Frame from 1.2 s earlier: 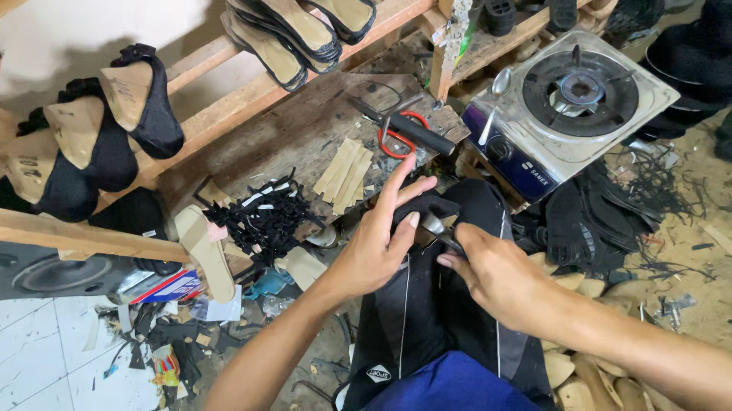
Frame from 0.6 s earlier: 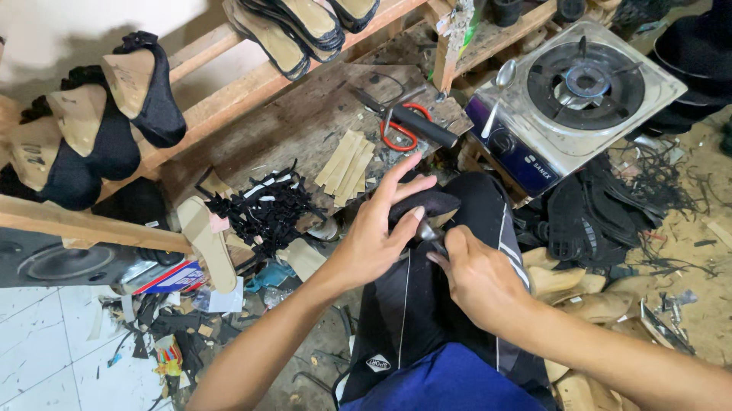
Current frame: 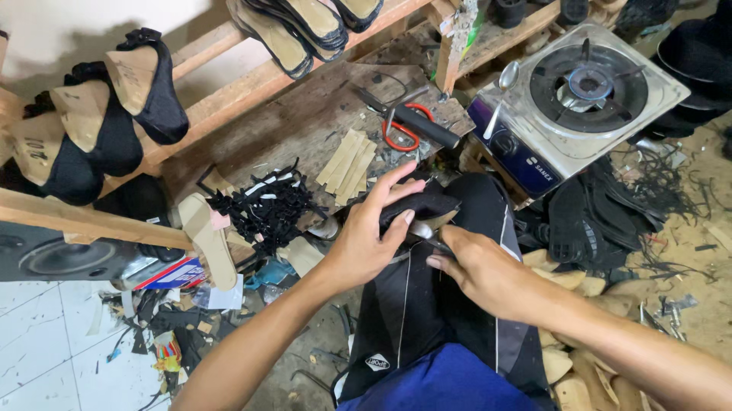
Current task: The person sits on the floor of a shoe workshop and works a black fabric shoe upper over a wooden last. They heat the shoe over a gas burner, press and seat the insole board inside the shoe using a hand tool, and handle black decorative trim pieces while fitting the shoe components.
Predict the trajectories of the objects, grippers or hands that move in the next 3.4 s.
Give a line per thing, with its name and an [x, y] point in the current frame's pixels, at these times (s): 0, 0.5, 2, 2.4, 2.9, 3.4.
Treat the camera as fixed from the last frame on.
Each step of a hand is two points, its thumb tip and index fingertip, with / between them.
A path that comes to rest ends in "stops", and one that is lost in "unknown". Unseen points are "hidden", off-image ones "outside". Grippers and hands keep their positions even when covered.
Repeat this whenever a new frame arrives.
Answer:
black shoe upper on wooden last: [423, 210] [417, 212] [431, 239] [440, 248] [437, 256] [437, 259]
metal lasting pliers with dark handles: [437, 244] [428, 251] [438, 352] stops
flat metal hammer with black handle: [419, 122] [419, 122] [436, 125] [520, 232] [481, 199] [490, 201]
left hand: [409, 216]/[411, 164] [399, 227]/[399, 183] [414, 165]/[452, 189] [424, 167]/[459, 201] [422, 171]/[457, 204] [419, 176]/[454, 208]
right hand: [429, 261]/[440, 252] [414, 266]/[422, 269] [440, 167]/[445, 149] [480, 245]/[492, 228] [479, 234]/[486, 236] [465, 217]/[473, 212]

